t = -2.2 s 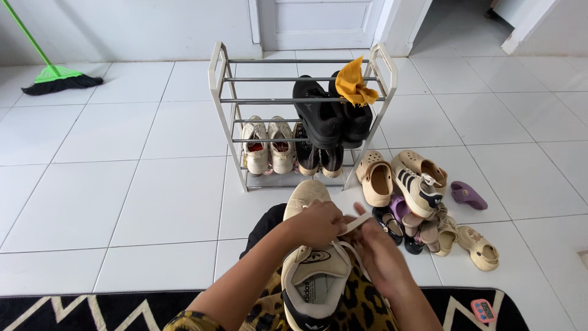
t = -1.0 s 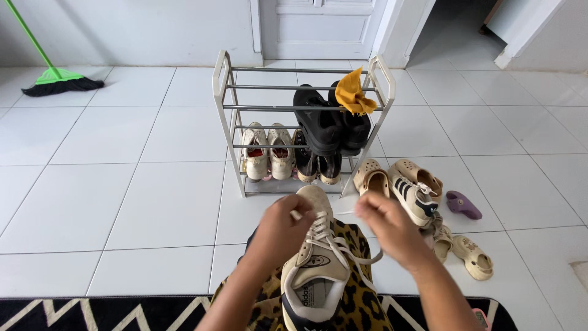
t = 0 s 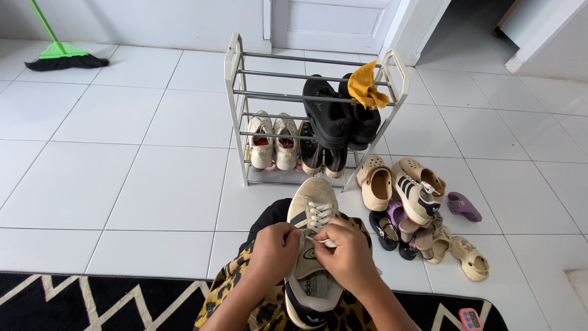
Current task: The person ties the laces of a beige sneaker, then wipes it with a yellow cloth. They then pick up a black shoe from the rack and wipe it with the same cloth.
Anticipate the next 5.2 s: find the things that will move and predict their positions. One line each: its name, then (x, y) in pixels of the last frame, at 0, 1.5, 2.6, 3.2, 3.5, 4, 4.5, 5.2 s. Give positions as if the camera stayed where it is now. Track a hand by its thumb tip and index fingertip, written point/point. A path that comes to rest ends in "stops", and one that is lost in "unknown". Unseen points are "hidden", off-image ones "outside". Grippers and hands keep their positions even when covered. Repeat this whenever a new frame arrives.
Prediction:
left hand: (298, 231)/(295, 237) (133, 209)/(140, 208) (280, 231)/(273, 244) (306, 257)/(292, 251) (307, 255)/(290, 254) (298, 220)/(306, 196) (341, 238)/(342, 233) (346, 230)/(340, 230)
right hand: (314, 243)/(318, 244) (301, 247)/(319, 206) (322, 255)/(340, 241) (348, 261)/(353, 255) (344, 258)/(368, 256) (339, 265)/(347, 248) (353, 230)/(352, 227) (354, 225)/(350, 227)

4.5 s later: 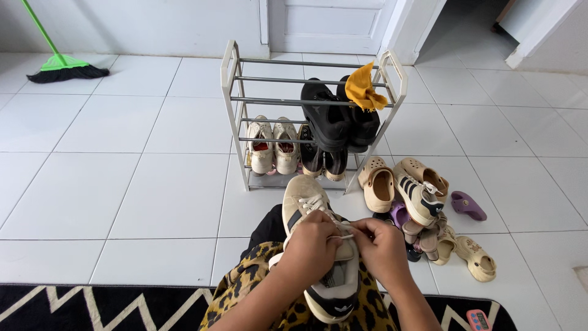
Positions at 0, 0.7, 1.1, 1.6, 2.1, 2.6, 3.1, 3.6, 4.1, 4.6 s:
left hand: (339, 239)/(341, 234) (345, 230)/(339, 231) (350, 247)/(337, 229) (341, 241)/(330, 234) (319, 248)/(305, 216) (320, 241)/(310, 211) (316, 245)/(308, 223) (329, 244)/(331, 232) (338, 235)/(332, 237) (337, 236)/(330, 241)
right hand: (352, 230)/(351, 227) (353, 226)/(348, 227) (360, 224)/(352, 232) (481, 197)/(474, 202) (372, 250)/(366, 230) (355, 236)/(350, 226) (403, 223)/(397, 221) (353, 244)/(349, 231) (357, 242)/(350, 229) (352, 237)/(357, 250)

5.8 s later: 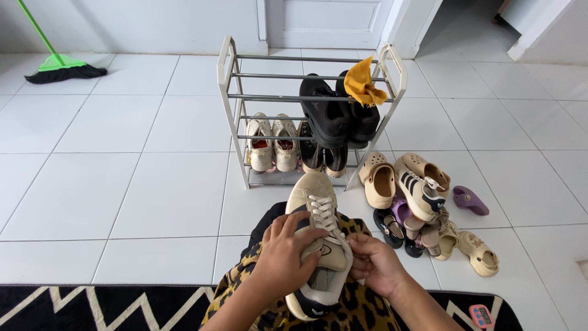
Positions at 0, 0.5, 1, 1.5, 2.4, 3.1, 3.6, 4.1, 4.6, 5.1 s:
beige sneaker with dark stripes: (320, 244) (319, 241) (313, 232) (320, 243) (316, 241) (310, 242) (311, 243) (308, 241) (310, 242) (318, 242)
left hand: (316, 257)/(323, 232) (329, 224)/(326, 207) (378, 276)/(372, 226) (297, 244)/(288, 219) (311, 230)/(307, 232) (307, 228)/(303, 233) (306, 227)/(307, 236) (270, 213)/(276, 216) (117, 216)/(129, 210) (309, 235)/(299, 242)
right hand: (354, 239)/(351, 243) (380, 213)/(368, 201) (538, 146)/(528, 157) (433, 185)/(415, 226) (321, 231)/(332, 233) (311, 243)/(325, 244) (312, 238)/(320, 238) (310, 239)/(316, 211) (319, 242)/(338, 206) (354, 246)/(351, 236)

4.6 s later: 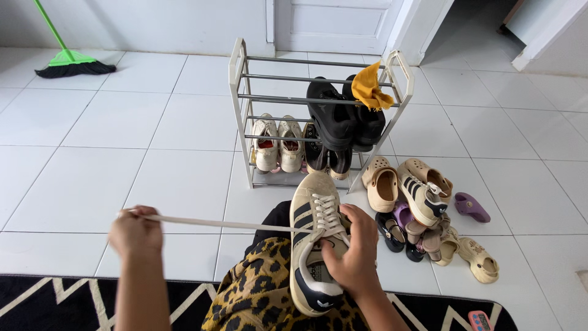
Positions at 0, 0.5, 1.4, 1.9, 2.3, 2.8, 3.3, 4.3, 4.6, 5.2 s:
beige sneaker with dark stripes: (316, 241) (323, 241) (325, 244) (324, 249) (324, 242) (322, 249) stops
left hand: (127, 209)/(138, 204) (316, 234)/(306, 240) (305, 176)/(321, 180) (367, 182)/(380, 179) (364, 149)/(365, 144) (361, 219)/(376, 241) (362, 202)/(341, 153) (373, 231)/(358, 215) (338, 178)/(349, 171) (300, 177)/(300, 164)
right hand: (325, 241)/(345, 206) (359, 246)/(355, 237) (439, 210)/(395, 212) (406, 154)/(347, 161) (363, 179)/(338, 177) (386, 145)/(374, 161) (374, 148)/(364, 164) (377, 155)/(368, 171) (378, 164)/(368, 182) (400, 168)/(384, 180)

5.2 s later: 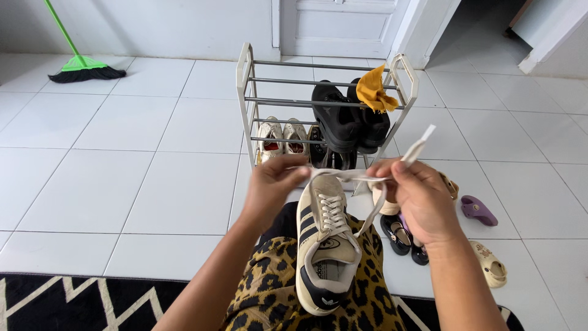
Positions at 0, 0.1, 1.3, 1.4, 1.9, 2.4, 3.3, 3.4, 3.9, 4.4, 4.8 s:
beige sneaker with dark stripes: (326, 243) (326, 242) (326, 243) (325, 242) (331, 240) (330, 242) (329, 246) (329, 245) (328, 245) (324, 240) (324, 214)
left hand: (303, 174)/(303, 162) (265, 170)/(264, 161) (326, 228)/(315, 227) (313, 221)/(303, 222) (311, 208)/(316, 219) (337, 205)/(341, 205) (343, 202)/(341, 222) (339, 198)/(343, 221) (318, 197)/(318, 203) (295, 223)/(292, 227) (328, 239)/(303, 211)
right hand: (399, 165)/(384, 177) (426, 173)/(411, 183) (366, 232)/(367, 234) (370, 235)/(371, 237) (402, 221)/(396, 243) (363, 210)/(351, 196) (349, 224)/(356, 225) (346, 228)/(347, 225) (359, 227)/(364, 232) (359, 244)/(355, 237) (340, 237)/(347, 211)

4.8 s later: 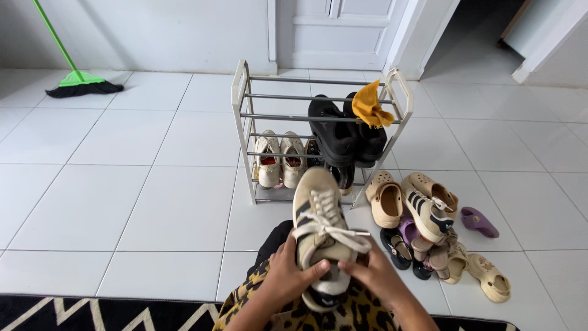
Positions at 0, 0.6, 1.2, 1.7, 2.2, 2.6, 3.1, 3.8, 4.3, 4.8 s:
beige sneaker with dark stripes: (322, 237) (304, 152) (327, 147) (337, 161) (342, 170) (338, 173) (346, 180) (370, 181) (354, 144) (377, 174)
yellow cloth: (370, 106) (377, 110) (348, 104) (363, 97) (372, 100) (376, 103) (390, 102) (420, 116) (407, 126) (430, 117)
left hand: (328, 264)/(301, 234) (307, 179)/(282, 158) (318, 170)/(304, 155) (328, 200)/(313, 151) (335, 203)/(297, 135) (331, 206)/(293, 136) (341, 212)/(306, 136) (356, 212)/(329, 143) (337, 161)/(324, 140) (356, 190)/(353, 168)
right hand: (340, 263)/(347, 233) (351, 126)/(365, 120) (350, 150)/(347, 132) (359, 120)/(355, 111) (365, 117)/(360, 109) (360, 125)/(359, 112) (355, 131)/(371, 114) (393, 118)/(401, 119) (383, 178)/(383, 163) (424, 122)/(412, 110)

